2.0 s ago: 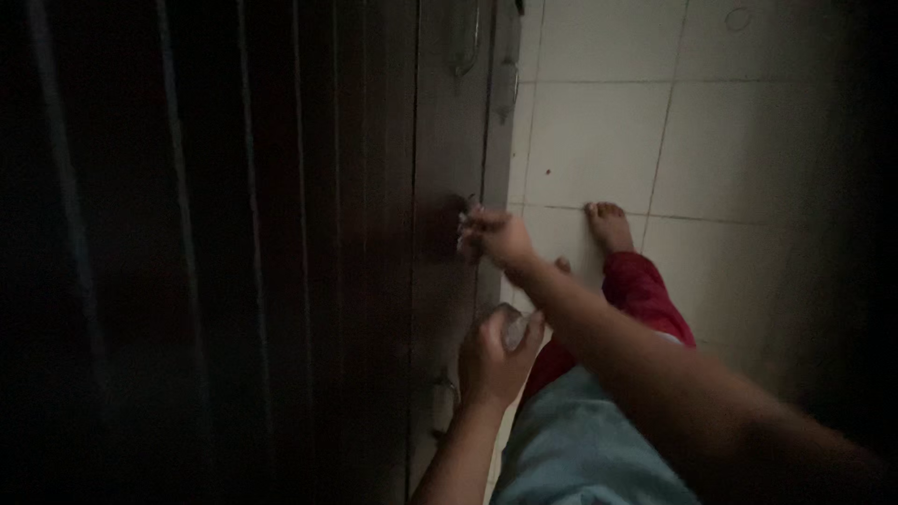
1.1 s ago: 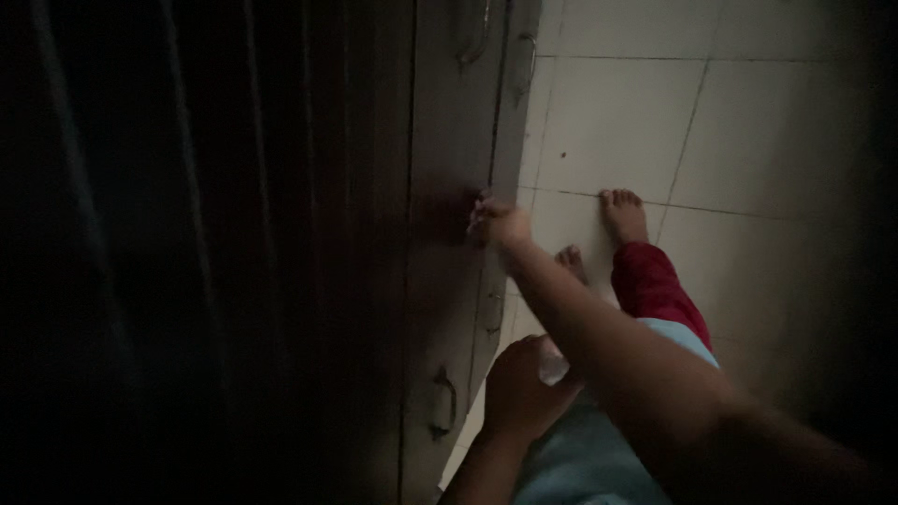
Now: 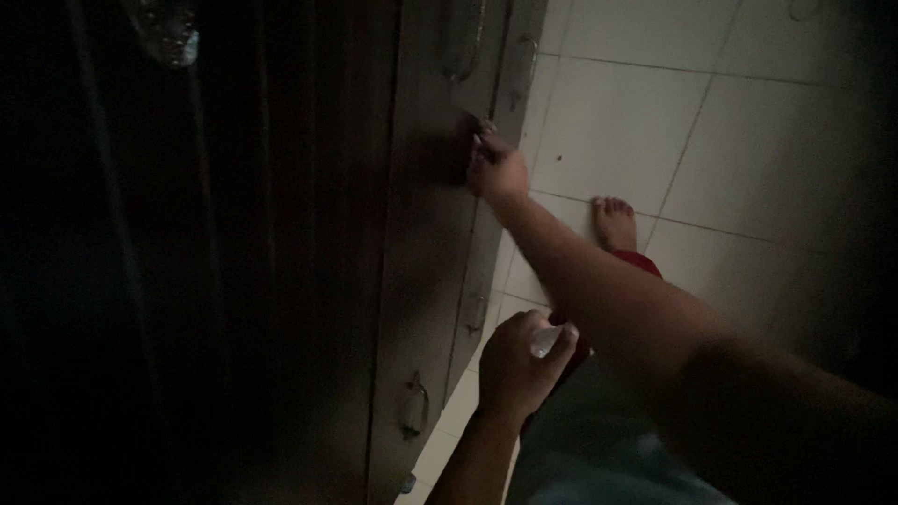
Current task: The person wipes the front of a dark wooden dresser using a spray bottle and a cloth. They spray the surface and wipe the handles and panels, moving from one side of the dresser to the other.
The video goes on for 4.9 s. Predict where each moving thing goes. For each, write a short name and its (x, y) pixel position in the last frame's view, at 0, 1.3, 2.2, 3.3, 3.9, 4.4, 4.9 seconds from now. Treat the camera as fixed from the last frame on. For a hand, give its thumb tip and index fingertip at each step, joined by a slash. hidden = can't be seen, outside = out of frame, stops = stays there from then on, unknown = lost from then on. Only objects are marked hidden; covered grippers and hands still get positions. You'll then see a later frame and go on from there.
small clear spray bottle: (544, 341) (497, 337) (484, 339) (504, 359) (508, 365) (530, 341) (553, 347)
purple patterned cloth: (480, 146) (501, 288) (494, 254) (486, 92) (542, 174) (530, 120) (529, 198)
left hand: (577, 330)/(549, 336) (502, 295)/(490, 341) (490, 286)/(487, 345) (488, 281)/(519, 338) (491, 289)/(520, 352) (501, 276)/(542, 329) (560, 281)/(567, 327)
right hand: (479, 158)/(470, 152) (510, 283)/(495, 288) (503, 240)/(488, 237) (486, 139)/(484, 99) (558, 162)/(539, 167) (528, 138)/(526, 113) (523, 209)/(515, 199)

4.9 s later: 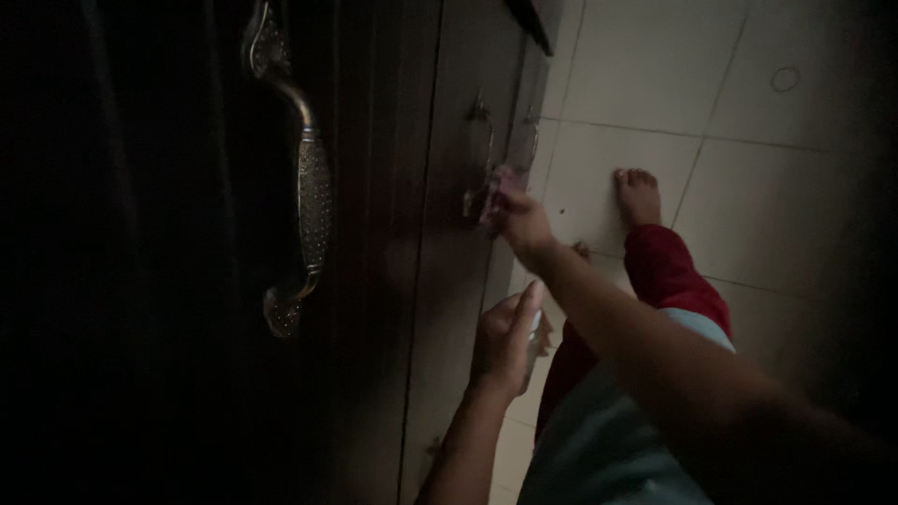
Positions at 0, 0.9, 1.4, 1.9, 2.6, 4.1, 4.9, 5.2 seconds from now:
small clear spray bottle: (533, 348) (517, 329) (488, 340) (492, 349) (505, 327) (544, 299) (542, 312) (528, 332)
purple patterned cloth: (500, 195) (482, 203) (493, 272) (497, 276) (465, 46) (485, 131) (490, 181) (516, 271)
left hand: (534, 285)/(545, 325) (516, 272)/(526, 327) (498, 278)/(497, 335) (506, 281)/(505, 335) (478, 276)/(513, 317) (502, 254)/(544, 277) (501, 262)/(549, 289) (485, 281)/(535, 314)
right hand: (495, 207)/(486, 198) (479, 187)/(478, 207) (504, 269)/(499, 277) (511, 271)/(499, 277) (460, 96)/(461, 49) (484, 150)/(475, 144) (483, 180)/(478, 189) (510, 267)/(510, 274)

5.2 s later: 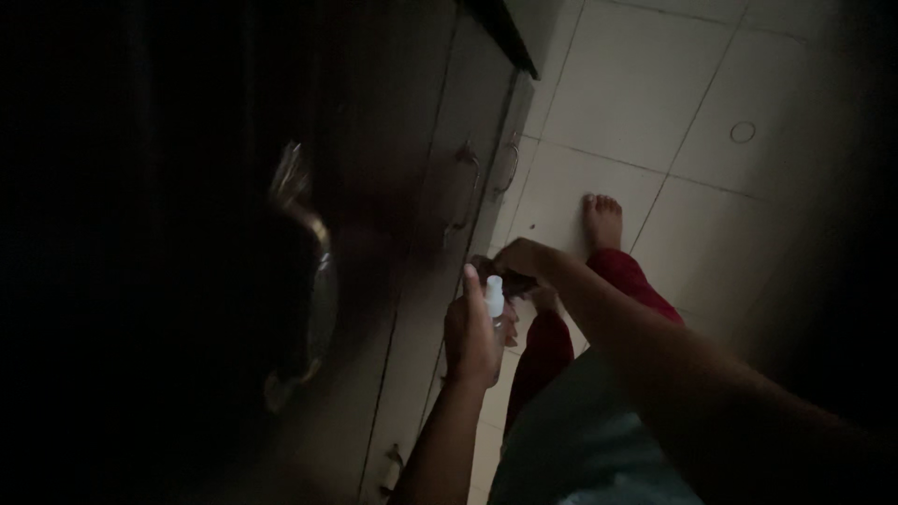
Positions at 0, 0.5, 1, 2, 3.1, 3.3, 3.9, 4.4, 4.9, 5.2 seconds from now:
small clear spray bottle: (495, 330) (435, 435) (444, 501) outside outside outside outside outside outside outside
purple patterned cloth: (500, 275) (533, 341) (510, 415) outside outside outside (663, 366) hidden (366, 121) (276, 16)
left hand: (466, 270)/(506, 315) (441, 371)/(445, 418) (432, 423)/(453, 483) outside unknown
right hand: (495, 270)/(493, 277) (520, 320)/(533, 305) (538, 395)/(512, 399) unknown

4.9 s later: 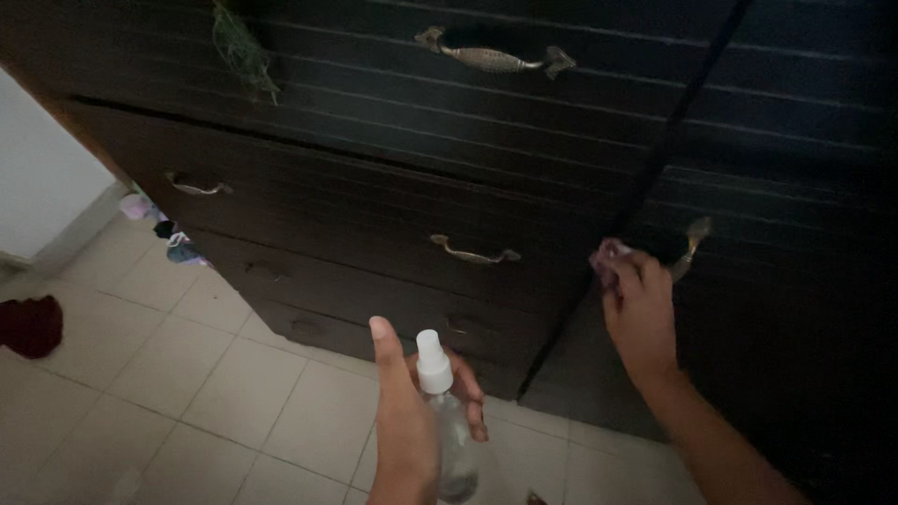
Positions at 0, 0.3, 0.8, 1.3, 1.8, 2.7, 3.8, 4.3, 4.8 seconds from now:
small clear spray bottle: (445, 418) (461, 414) (467, 392) (488, 384) (507, 378) (559, 333) (575, 318) (566, 313) (539, 316)
purple patterned cloth: (610, 264) (640, 225) (740, 255) (752, 215) (763, 287) (759, 300) (799, 173) (795, 166) (604, 157)
left hand: (372, 325)/(466, 399) (385, 321)/(479, 394) (403, 296)/(487, 374) (427, 286)/(510, 370) (443, 277)/(523, 357) (512, 231)/(581, 322) (530, 218)/(593, 304) (517, 215)/(587, 304) (490, 219)/(559, 304)
right hand: (611, 295)/(610, 258) (663, 262)/(656, 237) (735, 272)/(754, 258) (742, 230)/(764, 210) (740, 284)/(767, 282) (744, 288)/(786, 287) (775, 217)/(811, 175) (773, 208)/(806, 161) (601, 201)/(606, 157)

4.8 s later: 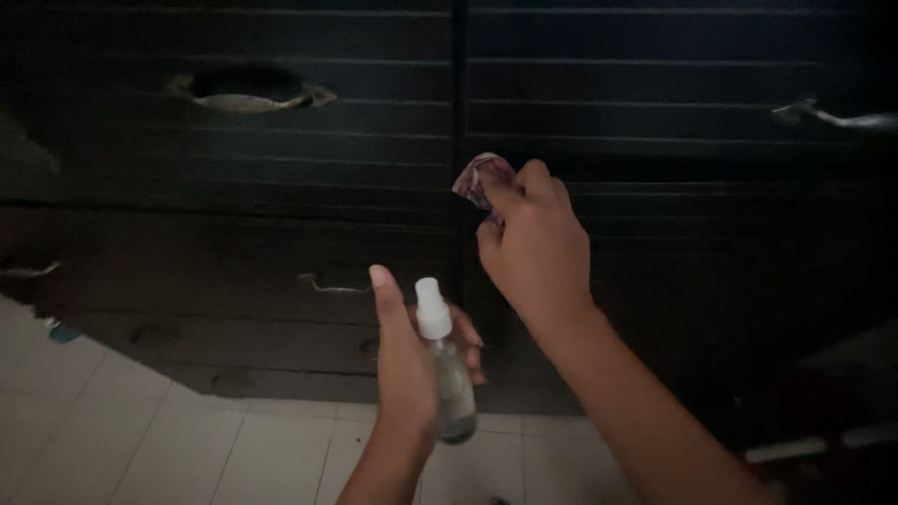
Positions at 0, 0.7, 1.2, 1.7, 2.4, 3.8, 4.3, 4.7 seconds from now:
small clear spray bottle: (443, 362) (435, 334) (432, 322) (472, 337) (538, 343) (566, 344) (563, 343) (548, 346)
purple patterned cloth: (484, 181) (490, 176) (632, 187) (781, 192) (780, 251) hidden (848, 168) (801, 179)
left hand: (374, 275)/(464, 343) (389, 242)/(456, 316) (378, 228)/(455, 305) (402, 250)/(490, 312) (464, 253)/(549, 320) (493, 250)/(578, 320) (495, 248)/(579, 326) (479, 253)/(561, 327)
right hand: (492, 224)/(486, 181) (503, 230)/(490, 169) (626, 235)/(637, 171) (750, 230)/(796, 170) (734, 257)/(782, 228) outside (818, 227)/(856, 154) (780, 213)/(796, 166)

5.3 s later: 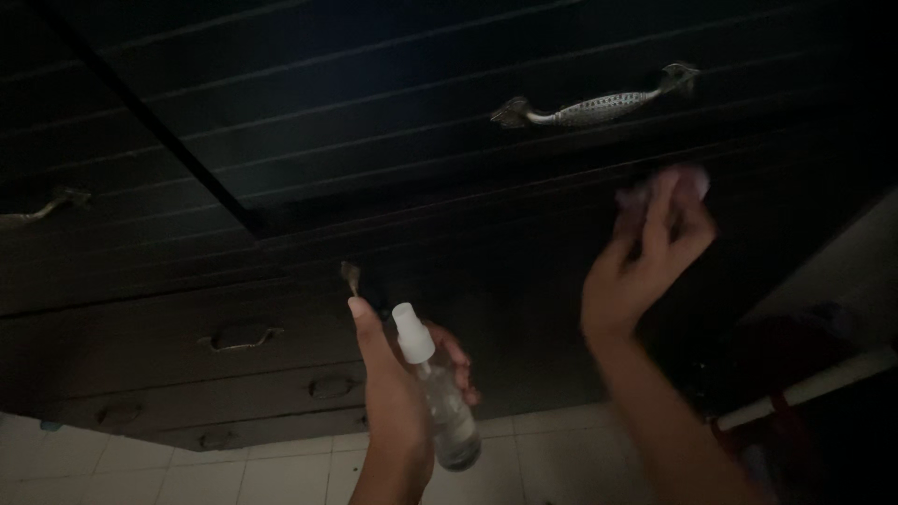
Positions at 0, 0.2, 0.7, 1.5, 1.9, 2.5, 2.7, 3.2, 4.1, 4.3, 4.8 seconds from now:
small clear spray bottle: (434, 387) (442, 389) (450, 383) (450, 383) (453, 383) (463, 385) (440, 391) (322, 409) (181, 401) (182, 399) (171, 402)
purple patterned cloth: (662, 192) (838, 130) (685, 269) (742, 260) hidden hidden hidden (664, 247) (575, 293) (489, 275) (316, 347)
left hand: (353, 305)/(448, 359) (363, 304)/(459, 364) (373, 299)/(459, 347) (368, 303)/(462, 349) (371, 303)/(469, 358) (383, 300)/(475, 356) (357, 312)/(448, 356) (254, 332)/(342, 378) (137, 320)/(213, 387) (142, 320)/(209, 386) (164, 319)/(209, 385)
right hand: (631, 219)/(662, 183) (776, 160)/(830, 130) (686, 267)/(713, 263) (777, 278)/(778, 248) (846, 171)/(889, 151) (857, 265)/(865, 244) (787, 303)/(784, 283) (655, 277)/(681, 249) (575, 298)/(579, 280) (477, 286)/(487, 283) (324, 345)/(330, 319)

